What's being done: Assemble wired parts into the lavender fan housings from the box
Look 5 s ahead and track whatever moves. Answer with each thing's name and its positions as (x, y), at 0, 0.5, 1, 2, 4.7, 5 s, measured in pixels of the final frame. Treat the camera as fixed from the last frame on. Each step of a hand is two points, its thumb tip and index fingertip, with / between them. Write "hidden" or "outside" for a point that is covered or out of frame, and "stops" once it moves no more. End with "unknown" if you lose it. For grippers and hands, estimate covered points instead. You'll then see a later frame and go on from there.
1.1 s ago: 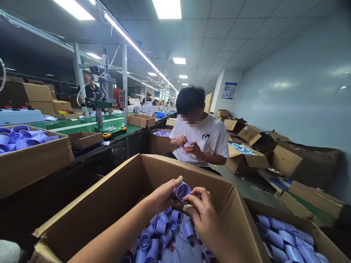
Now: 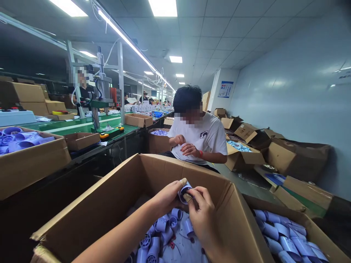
left hand: (188, 178)/(188, 190) (186, 178)/(186, 185) (187, 181)/(187, 185) (194, 187)/(192, 190) (169, 218)/(175, 205) (168, 211)/(171, 208)
right hand: (190, 194)/(184, 192) (188, 194)/(185, 189) (192, 192)/(192, 188) (188, 195)/(186, 187) unknown

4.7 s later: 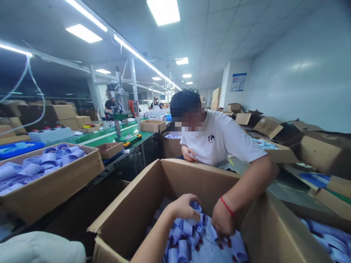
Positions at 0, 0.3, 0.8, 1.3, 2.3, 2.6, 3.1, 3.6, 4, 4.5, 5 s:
lavender fan housing: (195, 207) (190, 210) (197, 227) (202, 232) (206, 232) (198, 202) (202, 203) (206, 201) (208, 204) (210, 208) (214, 213)
small round wired part: hidden hidden (212, 215) (212, 215) (211, 211) (235, 207) (227, 224) (217, 221) (215, 210) (211, 213) hidden
left hand: (198, 222)/(202, 210) (197, 215)/(199, 212) (214, 223)/(209, 228) (219, 234)/(209, 239) (211, 204)/(211, 221) (196, 187)/(203, 196) (199, 185)/(207, 193) (202, 188)/(206, 199) (206, 192)/(210, 202) (211, 193)/(213, 206) (216, 199)/(217, 210)

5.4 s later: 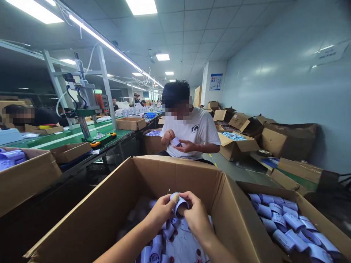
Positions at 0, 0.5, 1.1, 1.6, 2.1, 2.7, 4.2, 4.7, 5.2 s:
left hand: (180, 194)/(183, 201) (177, 192)/(182, 202) (180, 196)/(183, 203) (180, 193)/(180, 201) (176, 194)/(181, 201) (174, 192)/(180, 199) (163, 259)/(160, 258) (169, 228)/(167, 226) (164, 218)/(162, 218)

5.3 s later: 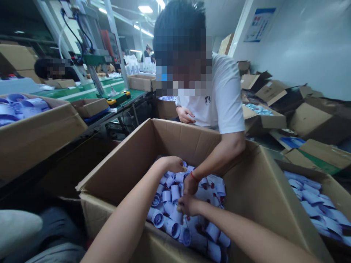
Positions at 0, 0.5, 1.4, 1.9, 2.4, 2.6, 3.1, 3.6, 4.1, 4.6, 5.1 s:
lavender fan housing: hidden (192, 173) (200, 186) (190, 182) (203, 180) (195, 164) (194, 158) (196, 156) (203, 165) (205, 166) (206, 167)
small round wired part: hidden (205, 165) (211, 167) (202, 165) (233, 159) (241, 161) (223, 177) (215, 175) (213, 166) (210, 165) (207, 167)
left hand: (186, 171)/(183, 173) (206, 171)/(205, 169) (204, 163)/(213, 169) (198, 159)/(205, 184) (204, 185)/(212, 162) (201, 177)/(203, 151) (198, 166)/(200, 151) (200, 163)/(199, 147) (205, 169)/(210, 157) (209, 171)/(213, 158) (202, 169)/(213, 159)
right hand: (174, 202)/(174, 203) (204, 155)/(200, 161) (247, 151)/(228, 141) (200, 170)/(198, 166) (240, 154)/(229, 151) (256, 160)/(234, 153) (221, 179)/(215, 177) (213, 176)/(209, 174) (212, 169)/(208, 162) (213, 169)/(208, 163) (213, 168)/(203, 164)

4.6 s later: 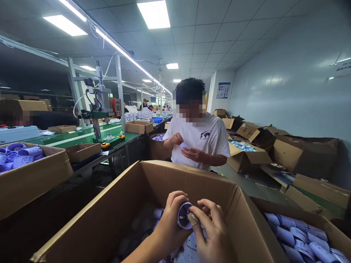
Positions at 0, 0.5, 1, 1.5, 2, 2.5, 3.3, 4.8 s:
lavender fan housing: (185, 216) (188, 216) (186, 219) (186, 219) (184, 219) (185, 222) (183, 228) (185, 210)
left hand: (190, 222)/(191, 204) (185, 220)/(192, 206) (190, 223)/(193, 210) (185, 222)/(191, 209) (188, 227)/(192, 211) (189, 232)/(193, 215) (187, 237)/(192, 221) (185, 219)/(182, 209)
right hand: (192, 218)/(187, 210) (194, 218)/(185, 213) (194, 216)/(186, 213) (191, 219)/(184, 212) (194, 220)/(181, 214) (187, 223)/(187, 201) (183, 224)/(181, 203) (188, 219)/(186, 203)

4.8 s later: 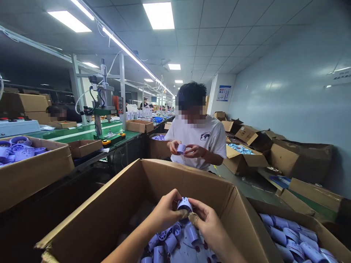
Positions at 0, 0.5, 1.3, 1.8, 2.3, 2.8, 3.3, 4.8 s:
lavender fan housing: hidden hidden hidden hidden hidden (174, 205) (173, 218) (180, 213)
small round wired part: hidden hidden hidden hidden hidden (185, 208) (178, 205) (188, 204)
left hand: (183, 215)/(181, 206) (179, 225)/(183, 212) (187, 225)/(187, 219) (172, 244)/(174, 238) (173, 237)/(175, 229) (178, 207)/(179, 200) (185, 213)/(186, 210) (189, 220)/(188, 206)
right hand: (186, 214)/(185, 200) (188, 226)/(177, 213) (225, 204)/(224, 197) unknown

